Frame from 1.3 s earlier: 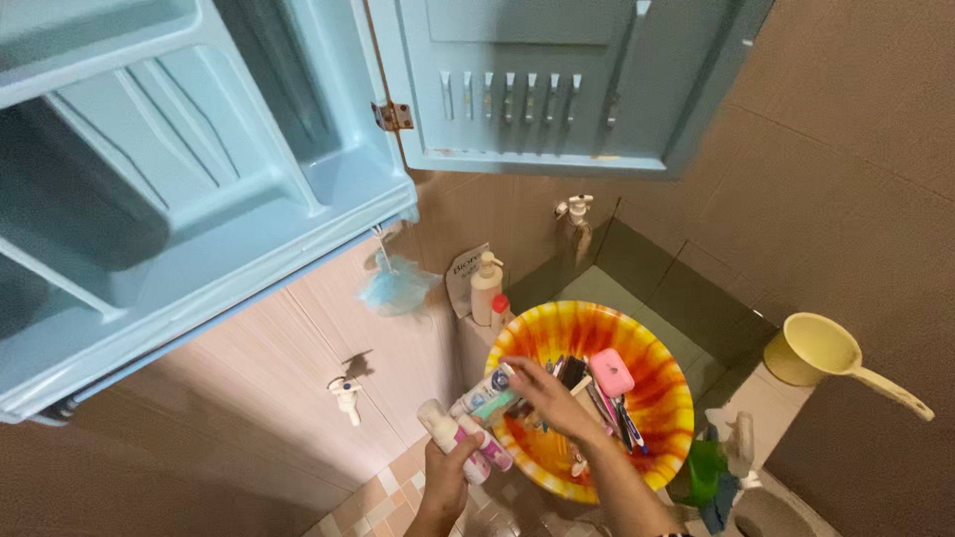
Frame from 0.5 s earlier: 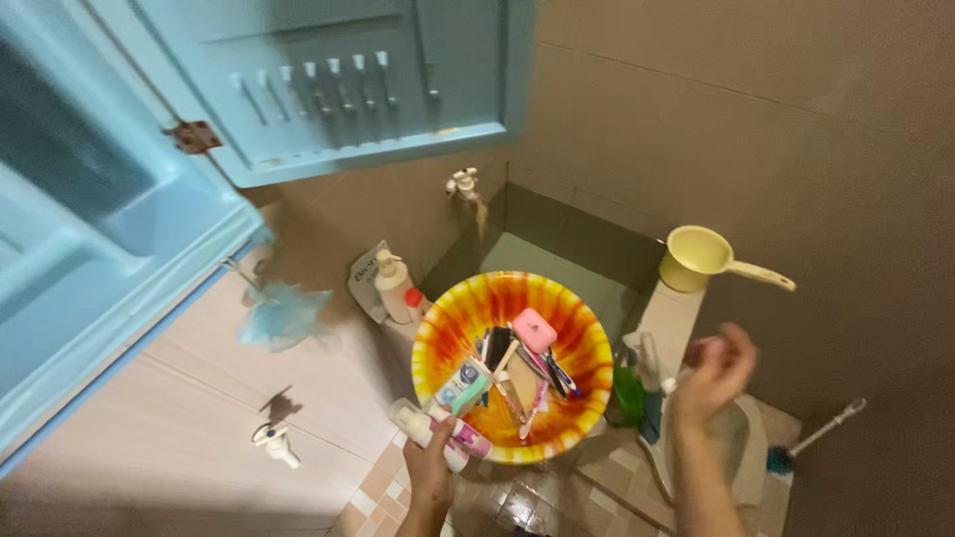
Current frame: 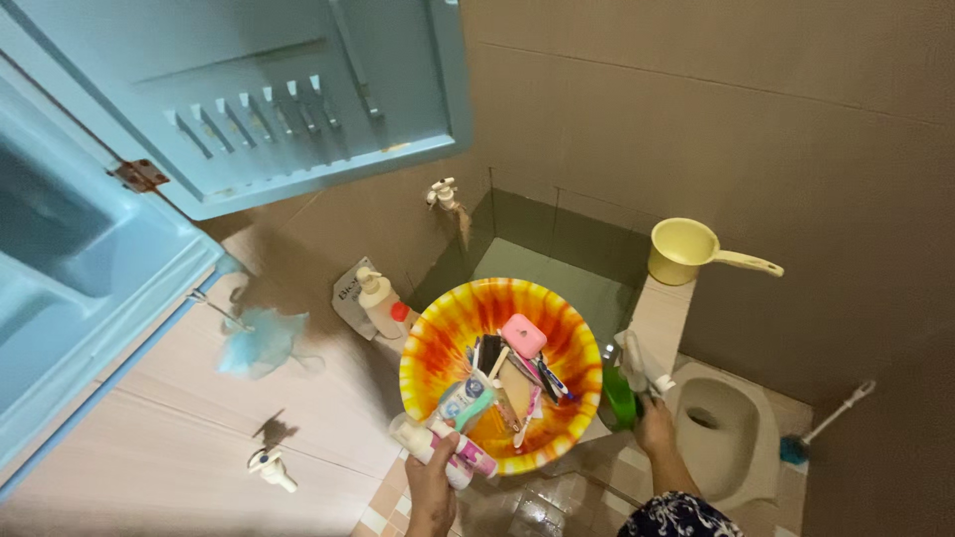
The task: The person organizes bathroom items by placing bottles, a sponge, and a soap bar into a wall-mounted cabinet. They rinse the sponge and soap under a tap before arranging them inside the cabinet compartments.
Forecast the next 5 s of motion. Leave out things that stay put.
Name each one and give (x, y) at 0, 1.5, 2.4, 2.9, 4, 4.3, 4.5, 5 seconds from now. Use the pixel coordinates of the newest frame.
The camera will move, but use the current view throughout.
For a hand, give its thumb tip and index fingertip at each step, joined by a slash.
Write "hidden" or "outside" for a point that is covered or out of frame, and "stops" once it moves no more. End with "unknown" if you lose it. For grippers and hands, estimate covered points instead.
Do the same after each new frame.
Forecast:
green and white toiletry in clear pack: (464, 403) (342, 446) (265, 474) hidden (229, 499) (218, 500) (222, 494) (268, 504)
larger pink and white pump bottle: (430, 450) (305, 512) outside outside outside outside outside outside
small pink and white spray bottle: (467, 450) (344, 505) (315, 520) outside outside (277, 535) outside outside
dark teal cloth: (642, 409) (386, 453) (266, 529) outside (243, 525) (217, 516) (211, 513) (241, 470)
left hand: (452, 436)/(447, 421) (338, 492)/(317, 469) (297, 517)/(289, 507) outside/(309, 524) outside (290, 527)/(262, 528) (293, 530)/(273, 527) outside/(296, 535)
right hand: (635, 410)/(637, 383) (368, 341)/(370, 372) (297, 451)/(279, 441) outside/(177, 522) (263, 516)/(256, 500) (247, 502)/(239, 480) (242, 489)/(235, 472) (286, 388)/(260, 430)

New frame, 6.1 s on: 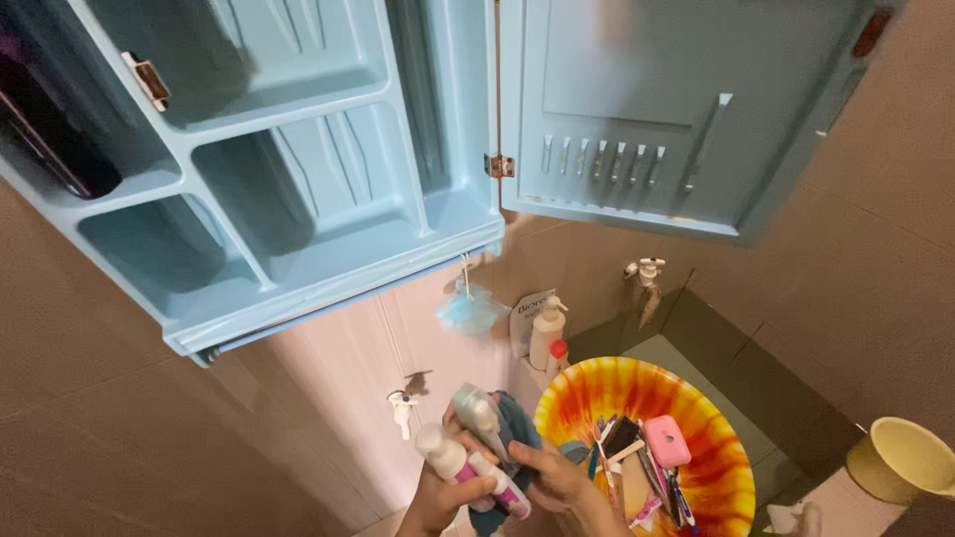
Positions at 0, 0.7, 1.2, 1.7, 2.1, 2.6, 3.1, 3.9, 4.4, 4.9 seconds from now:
green and white toiletry in clear pack: (480, 419) (487, 430) (492, 428) (496, 426) (566, 440) (594, 457) (574, 446) (501, 430) (443, 305) (437, 154)
larger pink and white pump bottle: (452, 465) (443, 449) (427, 441) (441, 434) (504, 437) (535, 456) (522, 453) (455, 450) (341, 467) (319, 487)
small pink and white spray bottle: (500, 486) (489, 476) (470, 465) (489, 476) (544, 490) (576, 507) (563, 494) (499, 486) (398, 473) (377, 487)
dark teal cloth: (513, 445) (538, 439) (462, 408) (534, 530) outside outside outside hidden hidden hidden
left hand: (491, 483)/(485, 466) (471, 453)/(472, 434) (460, 457)/(459, 414) (467, 452)/(473, 434) (527, 463)/(533, 444) (562, 482)/(563, 460) (549, 474)/(550, 454) (485, 473)/(486, 454) (379, 464)/(379, 444) (359, 476)/(358, 455)
right hand: (517, 446)/(491, 417) (524, 426)/(530, 406) (470, 444)/(463, 413) outside/(549, 512) outside outside outside (517, 467)/(507, 426) (455, 328)/(456, 290) (431, 181)/(458, 176)

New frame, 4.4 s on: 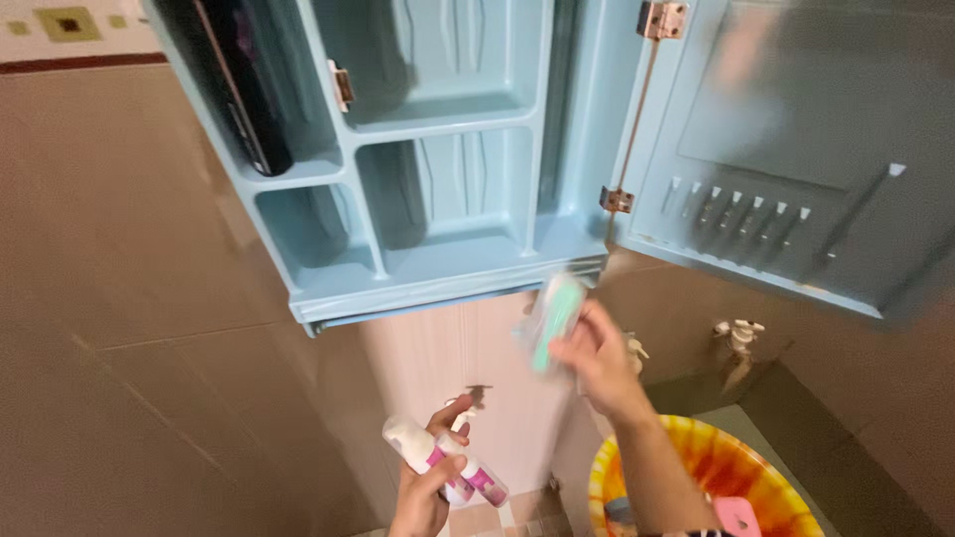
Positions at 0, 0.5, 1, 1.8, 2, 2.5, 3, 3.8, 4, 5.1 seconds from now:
green and white toiletry in clear pack: (552, 324) (564, 183) (567, 184) (563, 187) (565, 189) (564, 188) (559, 195) stops
larger pink and white pump bottle: (425, 456) (397, 471) (398, 465) (431, 440) (434, 439) (434, 439) (441, 433) (494, 363) (497, 368) (489, 381)
small pink and white spray bottle: (476, 476) (447, 487) (442, 479) (473, 458) (475, 454) (473, 453) (484, 450) (557, 354) (570, 332) (584, 211)
left hand: (460, 462)/(461, 443) (435, 469)/(436, 450) (437, 469)/(436, 436) (467, 447)/(465, 418) (471, 444)/(472, 417) (472, 446)/(470, 419) (480, 435)/(476, 408) (529, 355)/(522, 334) (533, 360)/(527, 346) (512, 373)/(511, 357)
right hand: (553, 348)/(557, 311) (548, 204)/(576, 204) (546, 209)/(569, 203) (544, 220)/(566, 207) (547, 219)/(569, 205) (545, 212)/(573, 189) (556, 216)/(576, 202) (551, 381)/(552, 345) (565, 349)/(572, 319) (568, 228)/(594, 210)

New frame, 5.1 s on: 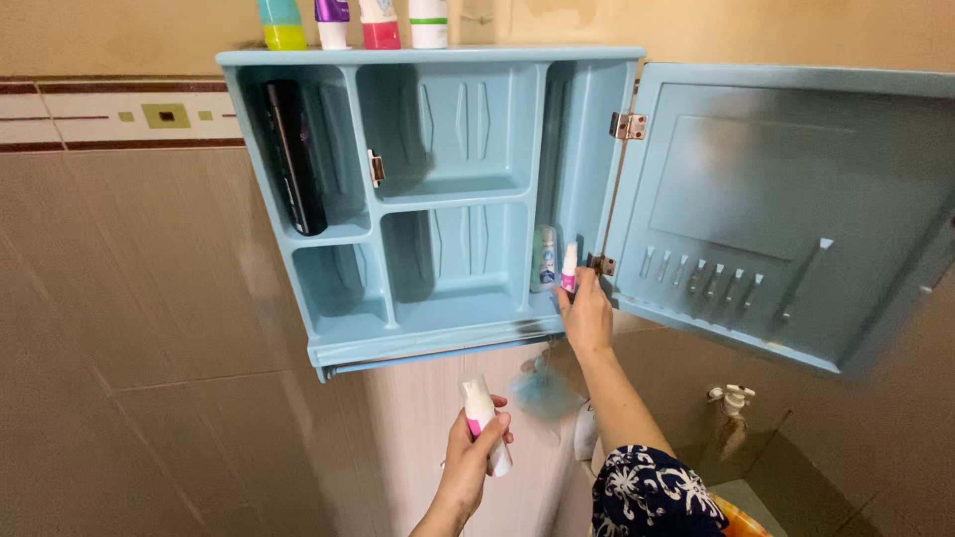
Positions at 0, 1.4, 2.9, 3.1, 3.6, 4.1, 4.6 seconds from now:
larger pink and white pump bottle: (483, 425) (562, 282) (544, 354) (539, 357) (542, 329) (581, 265) (551, 277)
left hand: (504, 416)/(504, 403) (532, 366)/(515, 330) (553, 383)/(533, 341) (549, 380)/(523, 340) (549, 366)/(522, 320) (529, 318)/(517, 279) (534, 332)/(530, 296)
right hand: (555, 288)/(577, 272) (550, 290)/(578, 264) (558, 317)/(553, 293) (545, 317)/(549, 295) (533, 351)/(553, 313) (570, 286)/(600, 259) (543, 298)/(562, 281)

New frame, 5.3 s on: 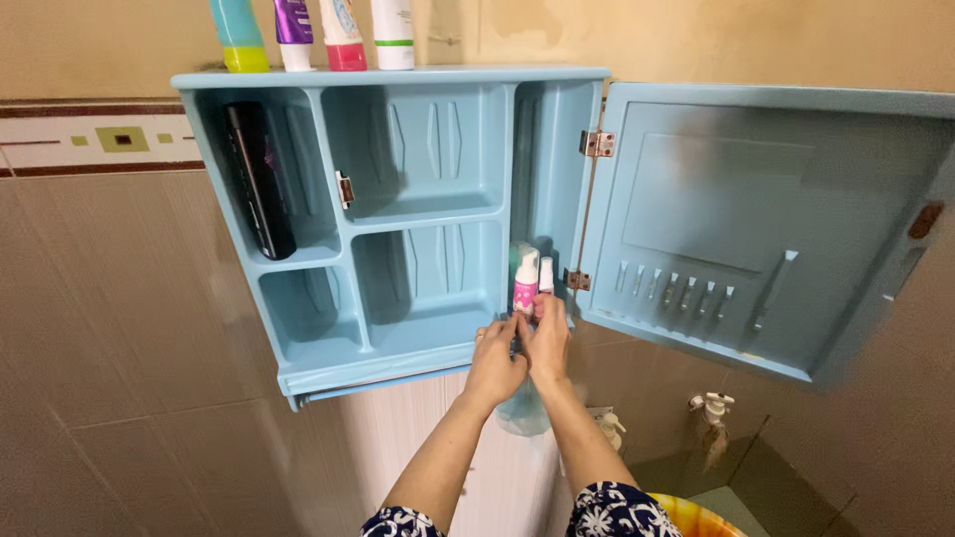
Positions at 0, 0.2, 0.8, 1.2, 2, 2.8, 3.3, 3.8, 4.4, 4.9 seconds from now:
small pink and white spray bottle: (546, 280) (546, 280) (547, 294) (553, 315) (550, 305) (542, 335) (537, 340) (533, 342) (568, 283) (546, 288)
left hand: (515, 358)/(513, 315) (516, 359)/(512, 316) (517, 361)/(510, 314) (546, 357)/(529, 307) (559, 312)/(546, 308) (547, 356)/(542, 345) (551, 367)/(550, 350) (545, 368)/(545, 345) (530, 362)/(520, 311) (540, 376)/(529, 318)
right hand: (520, 315)/(536, 300) (518, 315)/(536, 298) (548, 272)/(552, 255) (565, 285)/(566, 270) (576, 280)/(573, 261) (553, 312)/(551, 298) (565, 308)/(553, 284) (537, 329)/(533, 297) (559, 299)/(570, 274) (543, 305)/(559, 279)

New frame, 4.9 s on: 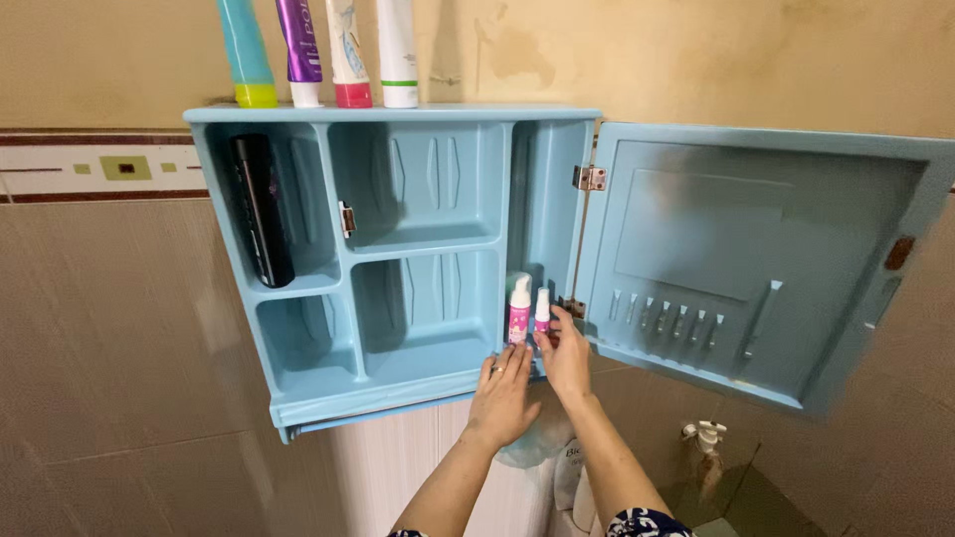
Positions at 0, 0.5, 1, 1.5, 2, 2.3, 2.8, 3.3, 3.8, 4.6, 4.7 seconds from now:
left hand: (537, 407)/(524, 348) (538, 409)/(524, 348) (536, 414)/(524, 348) (538, 413)/(523, 348) (536, 417)/(523, 348) (536, 419)/(523, 351) (535, 421)/(524, 351) (525, 431)/(523, 366) (270, 306)/(206, 270) (277, 310)/(239, 249) (276, 310)/(240, 250)
right hand: (538, 334)/(553, 309) (541, 334)/(553, 316) (535, 335)/(554, 310) (538, 336)/(545, 321) (536, 335)/(554, 314) (539, 336)/(551, 317) (539, 340)/(552, 315) (549, 355)/(552, 338) (332, 309)/(330, 265) (268, 272)/(301, 242) (266, 272)/(307, 236)

